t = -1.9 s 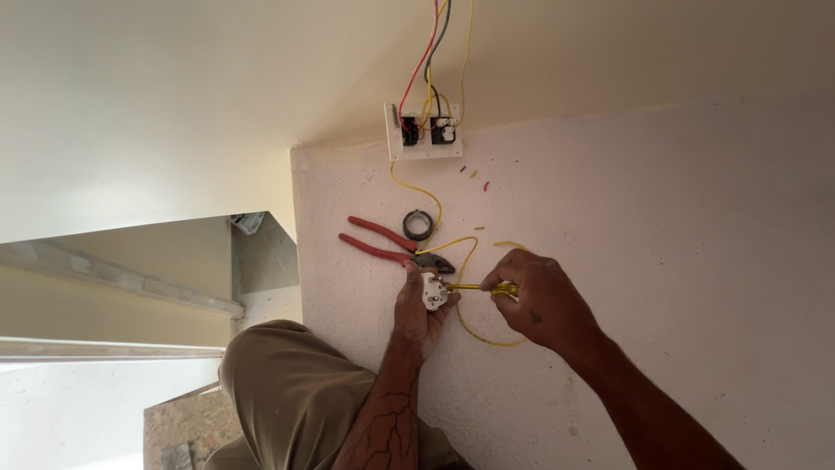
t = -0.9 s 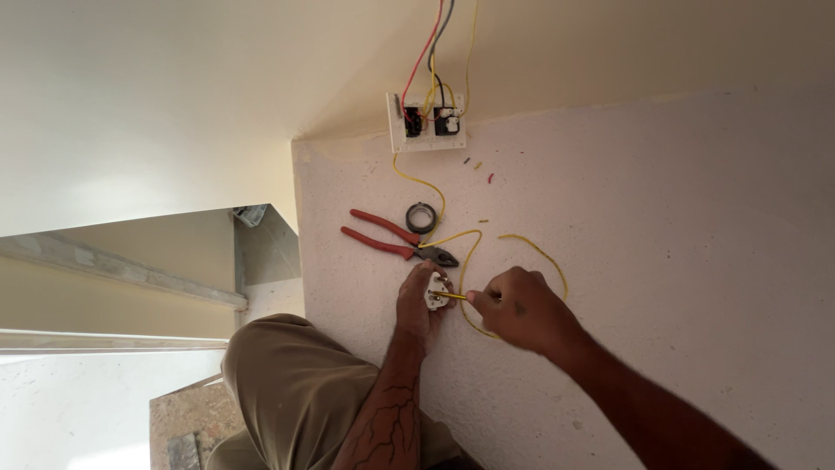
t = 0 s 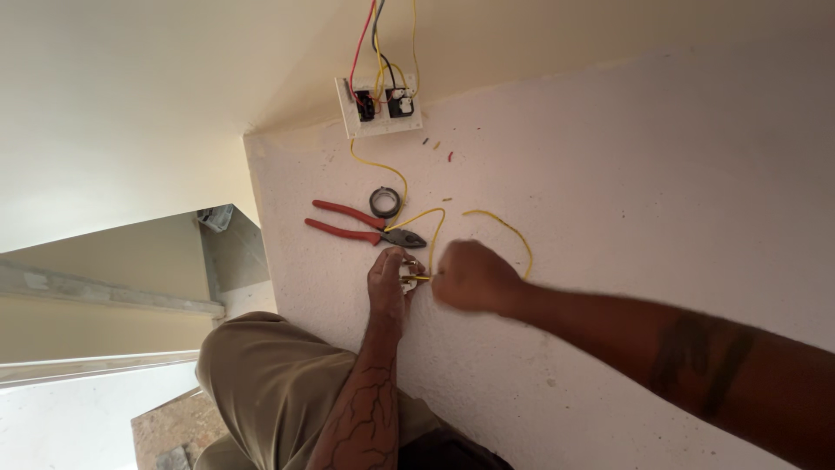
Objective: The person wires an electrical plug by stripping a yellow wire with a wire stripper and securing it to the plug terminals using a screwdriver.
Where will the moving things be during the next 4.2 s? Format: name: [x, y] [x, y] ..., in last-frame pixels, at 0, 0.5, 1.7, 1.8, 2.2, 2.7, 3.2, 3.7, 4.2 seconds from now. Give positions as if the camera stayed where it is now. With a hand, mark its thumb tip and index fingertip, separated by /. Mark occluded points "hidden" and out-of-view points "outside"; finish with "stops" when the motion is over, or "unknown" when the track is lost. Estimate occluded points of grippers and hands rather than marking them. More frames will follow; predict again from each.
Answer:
yellow screwdriver: [427, 278] [418, 276] [432, 270] [423, 271] [434, 275] [438, 269] [425, 266] [441, 266] [452, 268]
right hand: [449, 295]/[454, 294] [450, 289]/[451, 280] [444, 274]/[458, 275] [448, 278]/[453, 273] [445, 274]/[457, 279] [450, 280]/[447, 272] [450, 274]/[444, 267] [447, 272]/[457, 266] [460, 273]/[469, 268]

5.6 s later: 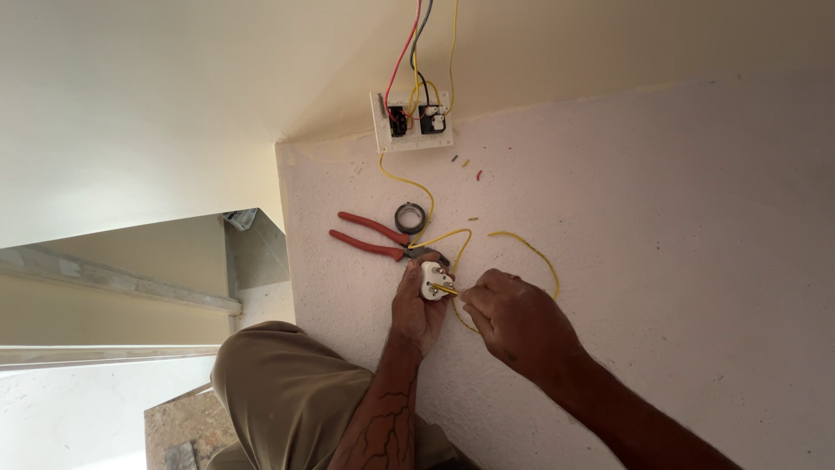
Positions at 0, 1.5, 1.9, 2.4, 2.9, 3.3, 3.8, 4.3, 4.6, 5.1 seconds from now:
yellow screwdriver: [453, 291] [480, 290] [486, 290] [488, 288] [483, 286] [490, 285] [467, 287] [468, 301] [508, 253] [466, 244]
white three-pin plug body: [436, 281] [441, 282] [440, 282] [442, 283] [439, 282] [430, 276] [417, 278] [416, 280] [417, 280] [426, 281]
long yellow wire: [470, 232] [470, 232] [470, 232] [470, 232] [470, 232] [470, 232] [470, 232] [470, 232] [496, 204] [492, 207]
left hand: [409, 262]/[434, 257] [423, 267]/[440, 259] [422, 267]/[439, 259] [423, 268]/[440, 260] [420, 268]/[437, 260] [408, 264]/[425, 254] [394, 269]/[412, 257] [392, 272]/[408, 260] [393, 272]/[411, 261] [402, 271]/[422, 260]
right hand: [467, 311]/[466, 300] [488, 300]/[489, 289] [486, 298]/[492, 283] [490, 299]/[494, 286] [484, 299]/[490, 283] [500, 289]/[499, 270] [466, 311]/[471, 311] [461, 316]/[475, 304] [505, 277]/[508, 270] [468, 256]/[475, 254]

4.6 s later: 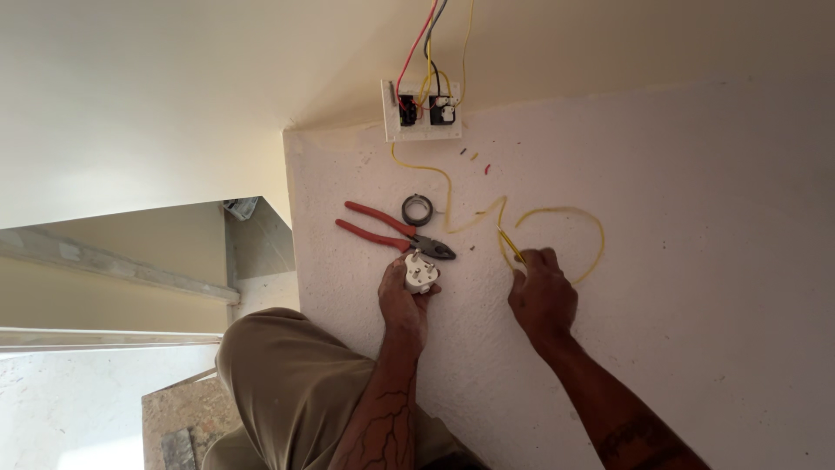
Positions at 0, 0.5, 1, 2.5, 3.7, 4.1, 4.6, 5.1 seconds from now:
yellow screwdriver: [513, 248] [470, 239] [486, 262] [491, 263] [464, 279] [509, 282] [495, 296] [501, 296]
white three-pin plug body: [420, 273] [430, 274] [441, 272] [440, 273] [439, 273] [471, 268] [466, 281] [474, 279]
white plug cover: hidden hidden [432, 271] [429, 271] [430, 273] [420, 274] [420, 292] [415, 285]
left hand: [397, 264]/[415, 254] [406, 264]/[426, 253] [431, 258]/[439, 247] [441, 267]/[445, 254] [418, 255]/[443, 255] [410, 254]/[422, 248] [425, 269]/[411, 267] [415, 253]/[425, 267]
right hand: [509, 272]/[512, 265] [472, 250]/[479, 249] [472, 277]/[474, 277] [472, 280]/[472, 279] [443, 289]/[449, 280] [490, 276]/[481, 282] [483, 292]/[474, 292] [489, 291]/[482, 289]

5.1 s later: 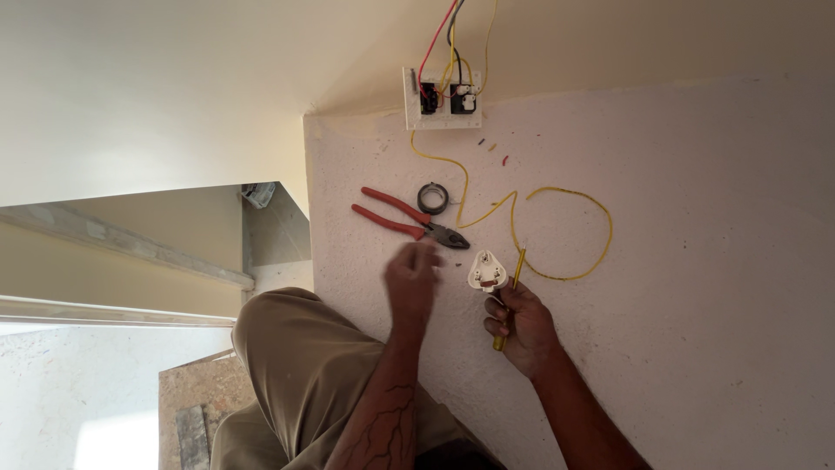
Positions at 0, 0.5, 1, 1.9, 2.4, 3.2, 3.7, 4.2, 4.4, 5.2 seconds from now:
yellow screwdriver: [513, 290] [519, 291] [533, 291] [530, 296] [516, 299] [497, 261] [447, 263] [464, 250] [456, 253] [463, 259]
white three-pin plug body: [487, 272] [487, 279] [500, 279] [497, 283] [488, 288] [413, 267] [415, 253] [444, 261] stops
white plug cover: [427, 275] [421, 268] [433, 272] [422, 276] [416, 279] hidden hidden [399, 265] stops
left hand: [429, 242]/[438, 257] [471, 263]/[467, 259] [444, 289]/[422, 257] [437, 281]/[458, 265] [416, 275]/[401, 245] [400, 244]/[408, 239] [430, 252]/[413, 232] [467, 268]/[447, 240] [469, 273]/[449, 242] [470, 278]/[451, 246]
right hand: [501, 284]/[494, 282] [506, 284]/[497, 287] [523, 281]/[511, 287] [518, 285]/[508, 289] [508, 292]/[499, 293] [472, 276]/[474, 273] [454, 273]/[456, 269] [457, 261]/[463, 256] [459, 261]/[464, 251] [464, 265]/[468, 250]

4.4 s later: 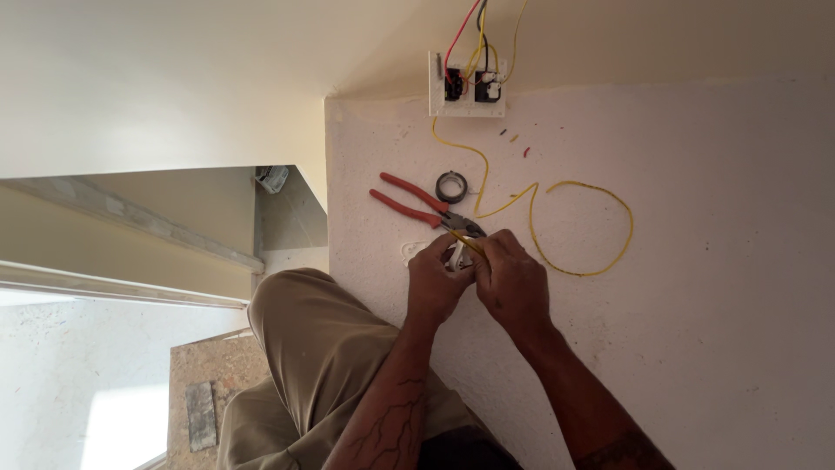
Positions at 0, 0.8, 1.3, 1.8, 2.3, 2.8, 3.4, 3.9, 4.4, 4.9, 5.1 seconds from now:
yellow screwdriver: [471, 244] [477, 250] [481, 249] [489, 246] [482, 250] [492, 248] stops

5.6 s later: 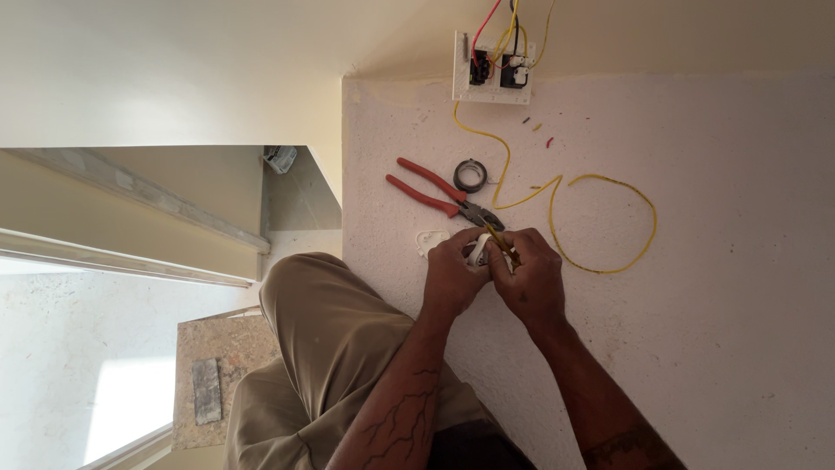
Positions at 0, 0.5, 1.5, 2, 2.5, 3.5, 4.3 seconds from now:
yellow screwdriver: [501, 243] [507, 243] [504, 245] [504, 245] [504, 245] [552, 235] [528, 253]
left hand: [501, 261]/[486, 230] [503, 262]/[485, 231] [503, 262]/[487, 232] [502, 262]/[485, 232] [502, 264]/[486, 233] [495, 252]/[487, 233] [477, 255]/[482, 246]
right hand: [490, 245]/[500, 237] [494, 248]/[501, 239] [491, 247]/[498, 236] [492, 247]/[496, 233] [491, 246]/[498, 235] [526, 242]/[526, 248] [507, 265]/[513, 266]

